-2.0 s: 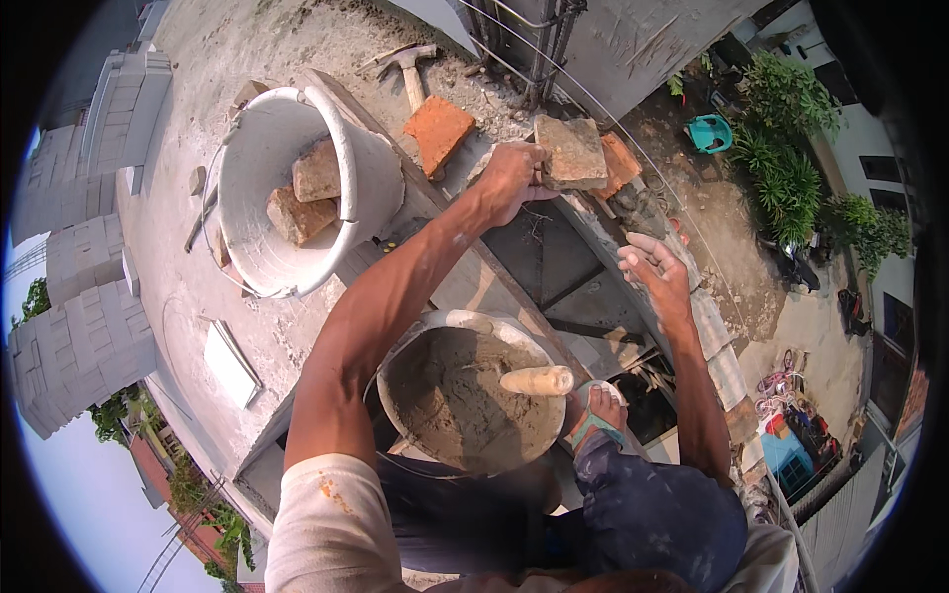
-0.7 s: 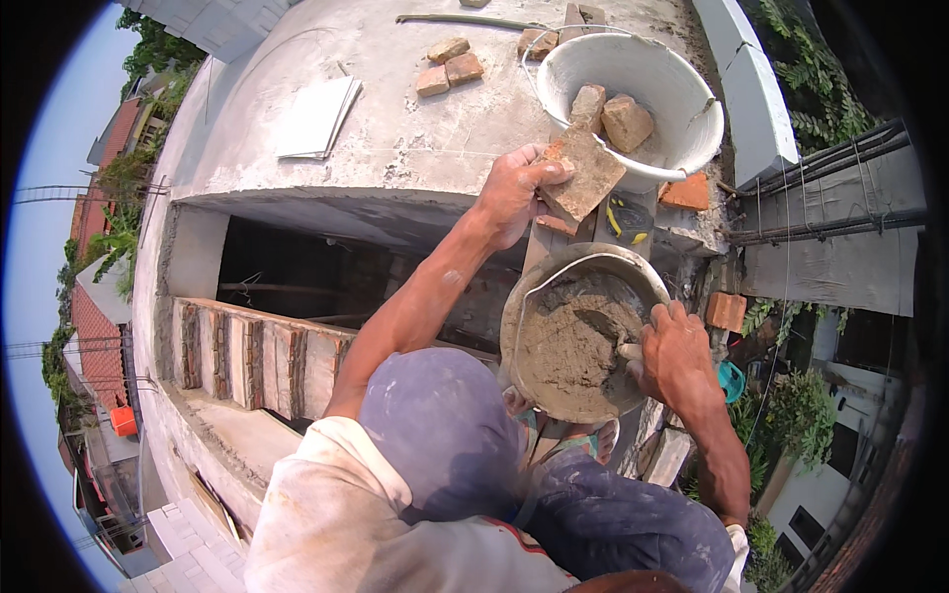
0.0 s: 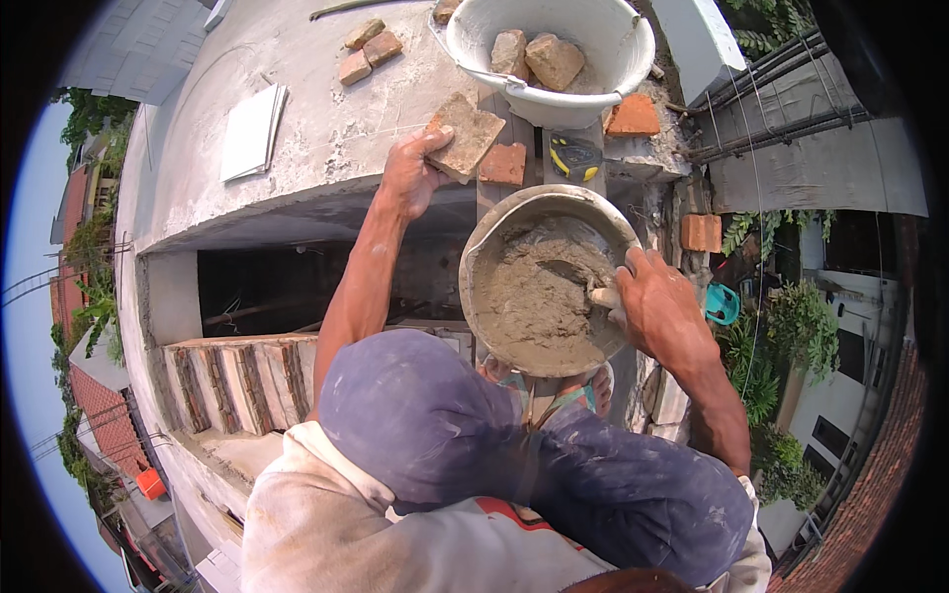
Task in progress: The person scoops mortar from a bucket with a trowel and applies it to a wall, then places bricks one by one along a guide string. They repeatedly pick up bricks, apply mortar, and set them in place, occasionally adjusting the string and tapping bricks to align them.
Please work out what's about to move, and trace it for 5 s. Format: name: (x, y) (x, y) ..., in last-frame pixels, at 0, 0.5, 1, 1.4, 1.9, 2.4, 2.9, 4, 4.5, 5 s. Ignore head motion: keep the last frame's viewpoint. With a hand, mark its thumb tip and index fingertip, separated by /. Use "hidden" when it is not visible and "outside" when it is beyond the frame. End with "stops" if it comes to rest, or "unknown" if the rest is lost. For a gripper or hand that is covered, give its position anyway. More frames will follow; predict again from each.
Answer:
flat tan brick piece: (464, 136) (440, 138) (434, 117) (448, 105) (443, 111) stops
small orange brick piece: (501, 163) (501, 163) (501, 163) (501, 163) (493, 150) (660, 183) (689, 180) (688, 179) (691, 184) (695, 189)
left hand: (445, 132)/(456, 131) (428, 134)/(437, 130) (429, 116)/(422, 117) (465, 132)/(445, 109) (486, 182)/(478, 134) (626, 204)/(651, 148) (601, 227)/(644, 175) (516, 265)/(528, 218) (513, 257)/(531, 211) (512, 225)/(516, 194)
right hand: (628, 294)/(629, 283) (614, 314)/(624, 277) (626, 322)/(632, 281) (625, 323)/(633, 280) (654, 276)/(661, 237) (638, 208)/(674, 180) (682, 190)/(709, 181) (682, 191)/(693, 172) (707, 192)/(702, 175) (680, 206)/(681, 197)

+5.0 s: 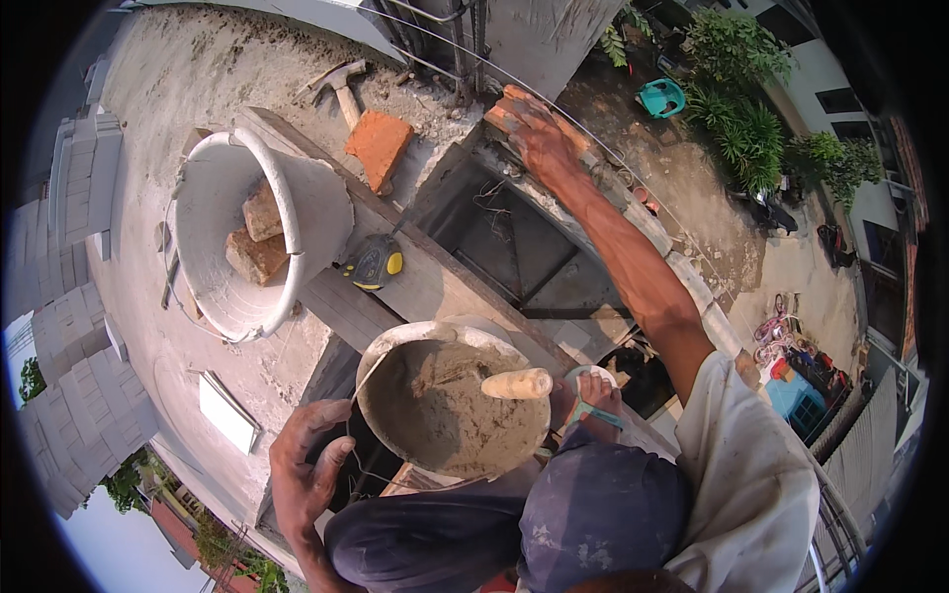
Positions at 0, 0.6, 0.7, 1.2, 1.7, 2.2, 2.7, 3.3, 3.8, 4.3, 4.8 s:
mortar bucket: (454, 400) (454, 400) (454, 400) (454, 400) (454, 400) (442, 397) (456, 376) (462, 374) (436, 485) (439, 418) (454, 396)
yellow and black tape measure: (374, 262) (374, 262) (374, 262) (374, 262) (374, 262) (374, 262) (374, 262) (370, 252) (458, 423) (839, 136) outside
left hand: (360, 442)/(343, 411) (329, 428)/(319, 406) (328, 429)/(318, 407) (316, 417)/(311, 403) (306, 403)/(301, 393) (352, 428)/(372, 406) (357, 398)/(383, 390) (355, 401)/(378, 388) (435, 445)/(411, 399) (347, 392)/(333, 367) (350, 382)/(335, 364)
right hand: (514, 140)/(508, 129) (533, 163)/(545, 130) (534, 167)/(546, 132) (528, 174)/(536, 130) (502, 167)/(514, 127) (492, 437)/(478, 415) (440, 390)/(437, 366) (396, 273)/(348, 249) (487, 446)/(383, 426) (850, 121)/(716, 61) (533, 5)/(503, 5)

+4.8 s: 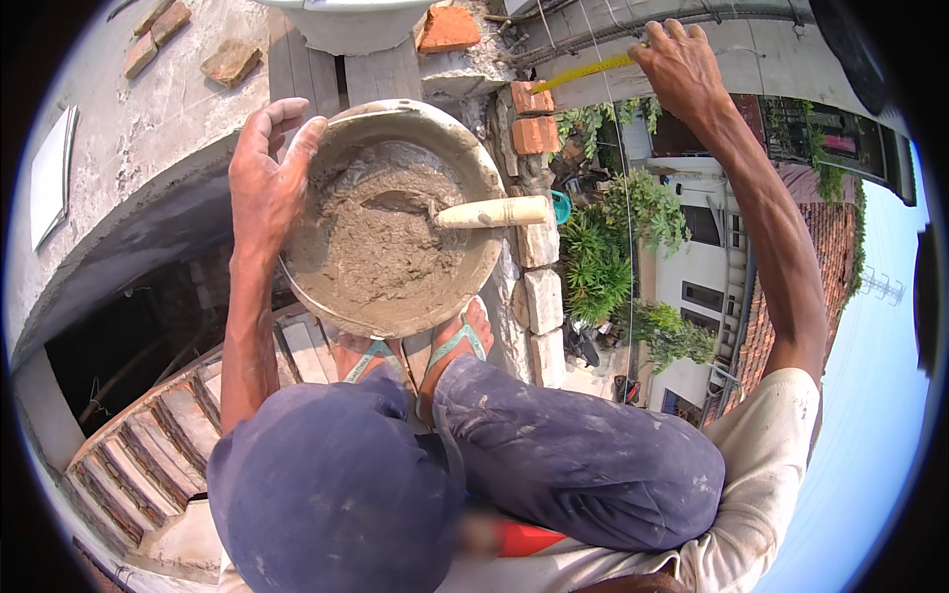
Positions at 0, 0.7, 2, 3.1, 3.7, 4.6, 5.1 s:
mortar bucket: (393, 219) (390, 219) (393, 223) (448, 235) (361, 226) (384, 222) (470, 237)
wooden-handled trowel: (440, 216) (440, 216) (439, 216) (460, 322) (519, 244) (544, 266) (485, 255)
yellow and black tape measure: (663, 56) (633, 96) (381, 76) stops
left hand: (317, 122)/(300, 107) (319, 126)/(310, 116) (310, 137)/(314, 165) (380, 154)/(382, 179) (276, 152)/(301, 154) (309, 143)/(328, 152) (439, 148)/(414, 173)
right hand: (659, 60)/(644, 48) (646, 114)/(612, 59) (469, 230)/(479, 211) (473, 352)/(471, 334) (542, 320)/(532, 303) (553, 295)/(566, 289) (535, 303)/(527, 268)

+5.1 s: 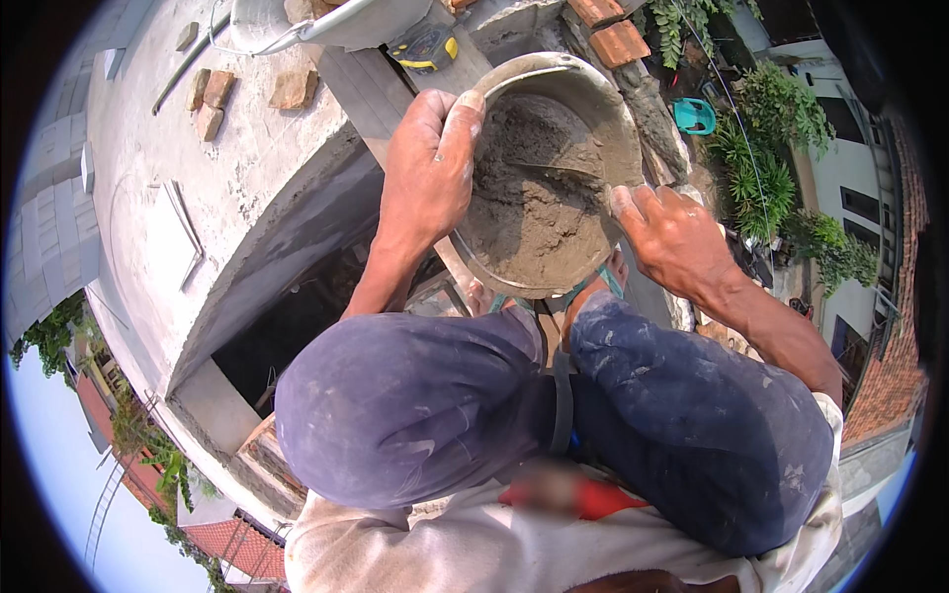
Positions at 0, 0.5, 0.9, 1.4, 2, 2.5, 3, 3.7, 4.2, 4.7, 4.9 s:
mortar bucket: (543, 175) (541, 176) (532, 171) (509, 171) (540, 170) (539, 173) (533, 170) (452, 175) stops
wooden-handled trowel: (586, 185) (567, 251) (558, 227) (692, 228) (663, 176) (589, 214) (557, 238) (714, 233) (655, 179) (624, 104) (643, 120)
left hand: (471, 102)/(466, 131) (469, 103)/(469, 130) (415, 103)/(433, 120) (389, 112)/(409, 110) (446, 93)/(453, 120) (465, 99)/(466, 123) (434, 100)/(442, 118) (338, 136)/(365, 131) stops
right hand: (649, 228)/(631, 191) (587, 282)/(588, 269) (611, 278)/(604, 250) (698, 253)/(709, 241) (685, 242)/(697, 220) (639, 260)/(640, 233) (612, 285)/(607, 257) (703, 276)/(715, 270) (650, 185)/(632, 191) (621, 114)/(614, 132) (650, 144)/(660, 152)

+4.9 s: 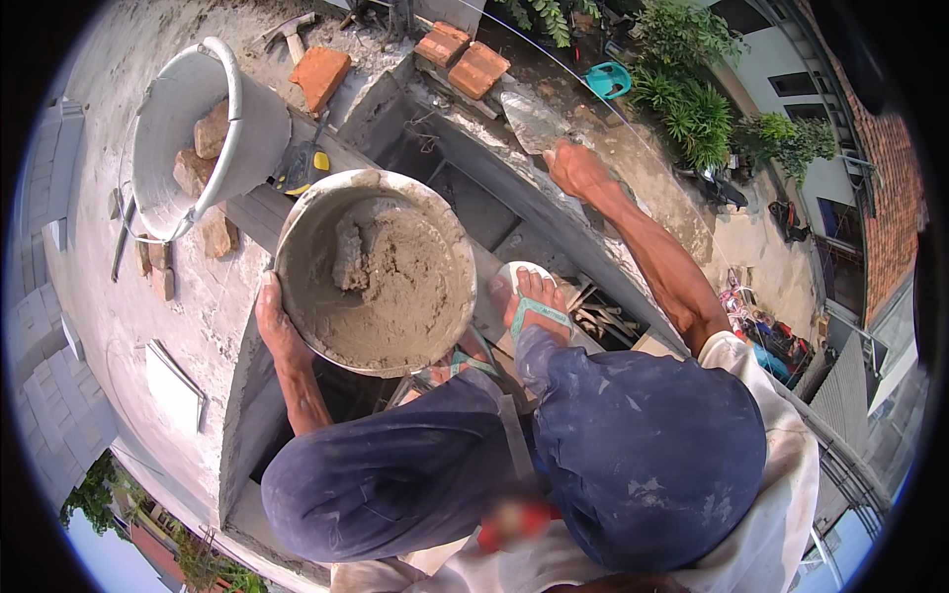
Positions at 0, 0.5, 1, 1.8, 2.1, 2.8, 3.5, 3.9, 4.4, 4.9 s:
mortar bucket: (375, 273) (376, 272) (373, 276) (388, 265) (388, 265) (388, 283) (393, 283) (374, 289) (367, 292) (356, 313)
wooden-handled trowel: (534, 129) (590, 163) (641, 223) (624, 221) (520, 173) (403, 254) stops
large orange brick piece: (319, 76) (319, 76) (319, 76) (319, 76) (319, 76) (309, 100) (407, 86) (535, 150) (526, 122) (520, 112)
left hand: (267, 279)/(289, 261) (264, 281)/(286, 264) (265, 283)/(282, 268) (281, 269)/(299, 259) (283, 269)/(301, 266) (284, 284)/(302, 295) (283, 285)/(302, 288) (267, 289)/(294, 285) (265, 291)/(290, 283) (257, 315)/(270, 306)
right hand: (548, 151)/(563, 152) (599, 178)/(615, 179) (641, 222)/(652, 222) (638, 219)/(643, 214) (596, 247)/(574, 199) (328, 89)/(289, 77) (412, 73)/(398, 74) (530, 145)/(536, 141) (521, 113)/(538, 98) (518, 144)/(531, 100)

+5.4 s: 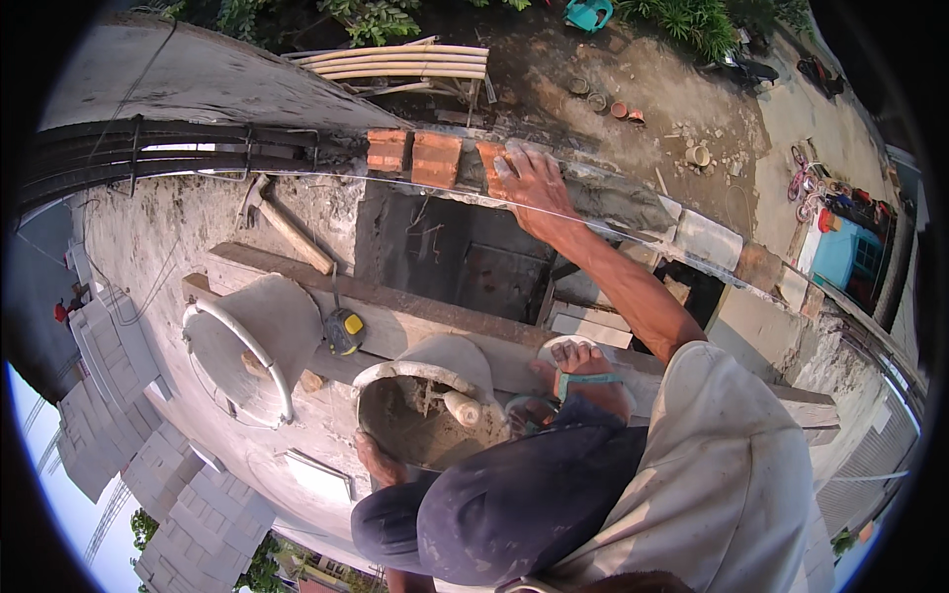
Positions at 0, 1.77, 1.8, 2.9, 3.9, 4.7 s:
rough brown brick chunk: hidden (286, 339) (286, 336) (341, 343) (580, 193) (568, 187)
left hand: (372, 445)/(365, 427) (268, 341)/(252, 346) (267, 339)/(254, 344) (380, 403)/(324, 392) (352, 433)/(333, 420) (334, 413)/(325, 407)
right hand: (512, 197)/(501, 158) (516, 279)/(502, 259) (518, 280)/(504, 260) (356, 450)/(342, 326) (580, 220)/(588, 166) (583, 223)/(570, 191)

